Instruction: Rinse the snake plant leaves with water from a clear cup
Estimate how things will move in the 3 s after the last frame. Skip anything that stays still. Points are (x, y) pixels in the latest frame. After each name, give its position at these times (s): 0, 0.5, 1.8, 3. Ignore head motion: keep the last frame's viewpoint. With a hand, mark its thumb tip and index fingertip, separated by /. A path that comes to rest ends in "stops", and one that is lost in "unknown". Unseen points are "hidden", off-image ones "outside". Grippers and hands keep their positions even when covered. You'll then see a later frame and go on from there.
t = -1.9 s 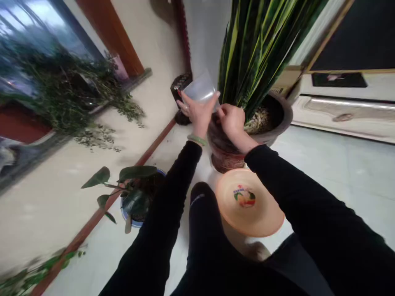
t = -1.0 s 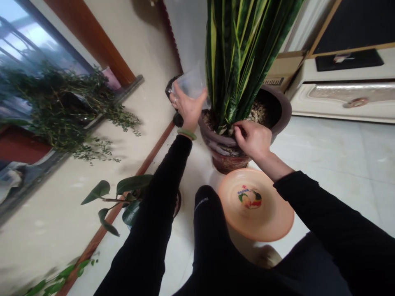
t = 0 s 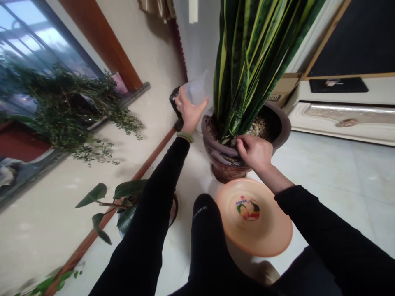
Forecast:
clear plastic cup: (195, 90) (200, 91) hidden (245, 206)
left hand: (206, 99)/(183, 86) (212, 99)/(189, 80) unknown

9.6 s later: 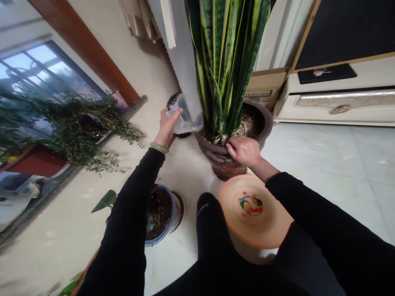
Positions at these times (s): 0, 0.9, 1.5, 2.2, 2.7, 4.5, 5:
left hand: (178, 105)/(169, 107) (182, 111)/(170, 109) (181, 110)/(169, 109) (185, 112)/(172, 110) (186, 113)/(173, 110) unknown

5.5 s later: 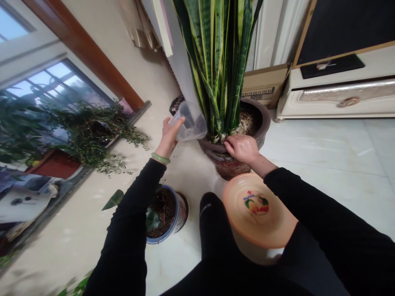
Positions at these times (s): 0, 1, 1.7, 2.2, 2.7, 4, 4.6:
clear plastic cup: (190, 123) (227, 136) (247, 133) (237, 130) (246, 130) (255, 102) (256, 99)
left hand: (183, 116)/(171, 117) (194, 130)/(212, 142) (210, 139)/(215, 144) (210, 139)/(216, 144) (211, 140)/(215, 145) (207, 139)/(212, 145) (209, 136)/(214, 143)
right hand: (225, 142)/(228, 144) (246, 142)/(251, 134) (237, 114)/(252, 110) (227, 111)/(234, 110) (238, 111)/(250, 106) (243, 101)/(261, 87) (265, 118)/(276, 104)

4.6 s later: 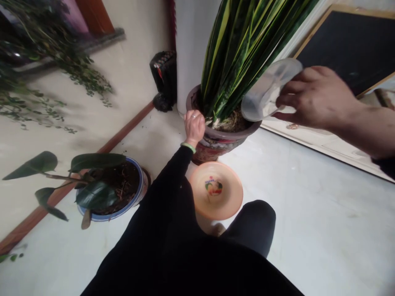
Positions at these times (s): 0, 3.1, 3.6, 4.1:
clear plastic cup: (268, 90) (260, 220) outside hidden
peach plastic basin: (215, 190) (251, 215) outside hidden
right hand: (269, 114)/(279, 104) (293, 212)/(303, 220) unknown

